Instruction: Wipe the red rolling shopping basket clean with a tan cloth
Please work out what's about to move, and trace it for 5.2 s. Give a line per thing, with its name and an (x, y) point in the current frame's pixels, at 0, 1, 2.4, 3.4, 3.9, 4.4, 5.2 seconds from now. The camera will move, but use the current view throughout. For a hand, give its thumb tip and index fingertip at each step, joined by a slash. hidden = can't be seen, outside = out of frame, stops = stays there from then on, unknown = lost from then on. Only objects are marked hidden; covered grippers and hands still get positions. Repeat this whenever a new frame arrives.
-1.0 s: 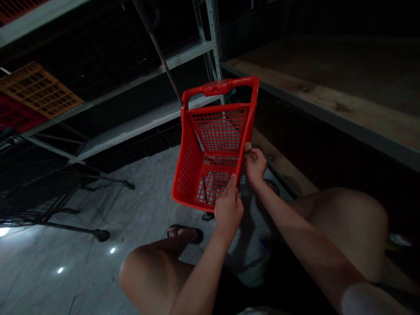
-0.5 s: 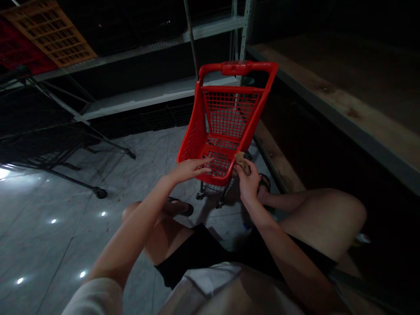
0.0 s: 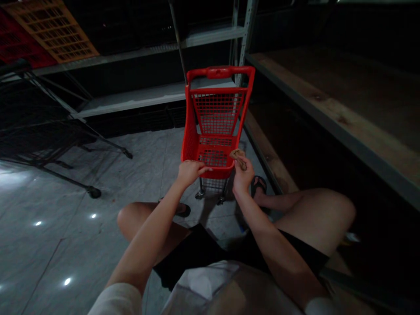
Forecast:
red rolling shopping basket: (217, 129) (198, 125) (203, 123) (197, 123) (198, 121) (202, 120) (205, 119)
tan cloth: (238, 157) (240, 155) (248, 147) (228, 170) (230, 167) (235, 159) (231, 165)
left hand: (211, 168)/(203, 170) (231, 160)/(229, 159) (226, 159)/(226, 154) (225, 161)/(225, 155) (227, 159)/(226, 153) (228, 159)/(226, 152) (229, 158)/(227, 150)
right hand: (237, 160)/(239, 157) (240, 155)/(241, 152) (246, 148)/(246, 144) (217, 174)/(220, 170) (228, 169)/(230, 164) (232, 161)/(237, 155) (231, 167)/(230, 162)

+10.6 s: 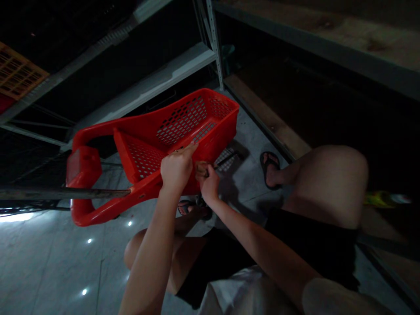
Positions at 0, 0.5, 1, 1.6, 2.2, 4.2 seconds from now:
tan cloth: (230, 137) (234, 134) (209, 158) (204, 176) (216, 157) (211, 173)
left hand: (187, 155)/(195, 144) (188, 157)/(197, 147) (187, 156)/(194, 146) (188, 156)/(198, 151) (194, 158)/(206, 153) (192, 155)/(200, 150)

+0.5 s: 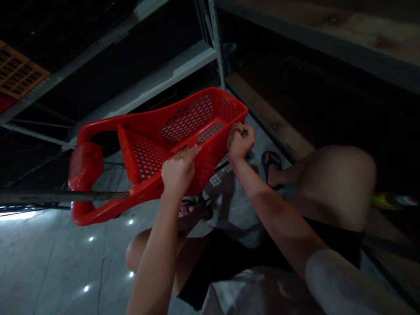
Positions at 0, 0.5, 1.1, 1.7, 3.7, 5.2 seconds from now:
tan cloth: (236, 134) (211, 158) (205, 176) (218, 158) (212, 174) (192, 194)
left hand: (189, 158)/(199, 147) (188, 157)/(195, 147) (189, 156)/(200, 152) (196, 158)/(208, 154) (193, 156)/(201, 150) (168, 194)/(179, 183)
right hand: (237, 134)/(238, 130) (215, 157)/(214, 154) (203, 182)/(200, 181) (217, 165)/(217, 160) (214, 165)/(214, 162) (190, 189)/(190, 184)

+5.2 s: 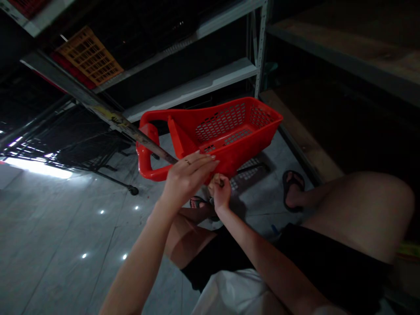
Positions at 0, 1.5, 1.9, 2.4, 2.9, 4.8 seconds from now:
red rolling shopping basket: (213, 140) (204, 121) (205, 125) (205, 125) (207, 124) (204, 122)
tan cloth: (215, 184) (217, 143) (237, 119) (213, 149) (227, 167) (241, 130)
left hand: (208, 170)/(217, 164) (198, 140)/(193, 137) (197, 143)/(192, 143) (195, 145)/(188, 144) (197, 142)/(190, 144) (230, 123)/(230, 114)
right hand: (214, 179)/(215, 175) (216, 151)/(217, 141) (238, 131)/(229, 123) (210, 161)/(204, 154) (225, 172)/(224, 167) (226, 151)/(224, 138)

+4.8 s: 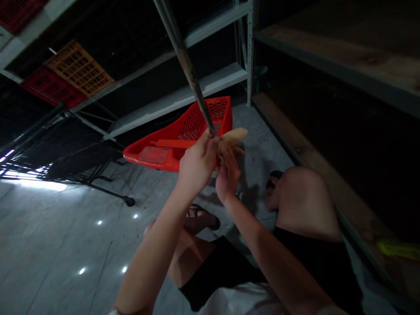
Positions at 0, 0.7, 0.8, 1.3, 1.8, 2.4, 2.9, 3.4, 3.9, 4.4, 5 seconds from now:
red rolling shopping basket: (190, 138) (183, 144) (186, 143) (198, 140) (197, 137) (195, 134) (199, 134) (199, 129) (192, 125) (195, 125) (205, 128)
tan cloth: (232, 140) (238, 135) (244, 131) (263, 102) (240, 112) (212, 128) (241, 118) (259, 96) (217, 145) (230, 129) (256, 109)
left hand: (217, 139)/(217, 128) (204, 160)/(207, 147) (213, 154)/(216, 142) (203, 165)/(189, 152) (211, 159)/(198, 149) (214, 158)/(201, 150) (217, 155)/(201, 147) (210, 160)/(203, 141) (199, 133)/(202, 135) (206, 138)/(206, 133) (220, 145)/(218, 130)
right hand: (218, 162)/(215, 150) (236, 156)/(223, 150) (236, 153)/(223, 149) (264, 124)/(248, 119) (243, 129)/(229, 125) (220, 140)/(204, 142) (243, 145)/(228, 134) (257, 122)/(247, 105) (208, 165)/(201, 151) (219, 153)/(216, 130) (258, 129)/(244, 120)

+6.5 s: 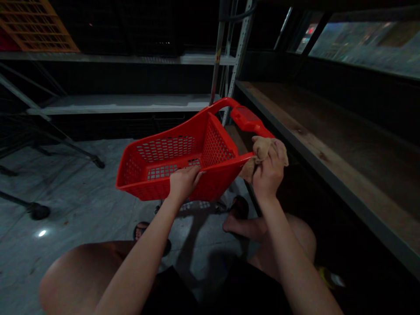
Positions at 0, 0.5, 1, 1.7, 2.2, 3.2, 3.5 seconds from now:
red rolling shopping basket: (194, 157) (196, 155) (199, 152) (201, 149) (198, 153) (199, 164) (198, 167)
tan cloth: (264, 153) (256, 151) (222, 194) (222, 193) (235, 189) (249, 171) (236, 177)
left hand: (202, 172)/(198, 172) (200, 171)/(196, 171) (201, 166)/(196, 166) (205, 164)/(201, 163) (205, 170)/(200, 169) (163, 194)/(164, 195) (166, 200)/(163, 203)
right hand: (261, 159)/(257, 145) (250, 169)/(250, 152) (220, 196)/(220, 190) (219, 195)/(218, 192) (233, 186)/(237, 184) (247, 173)/(255, 162) (227, 182)/(234, 171)

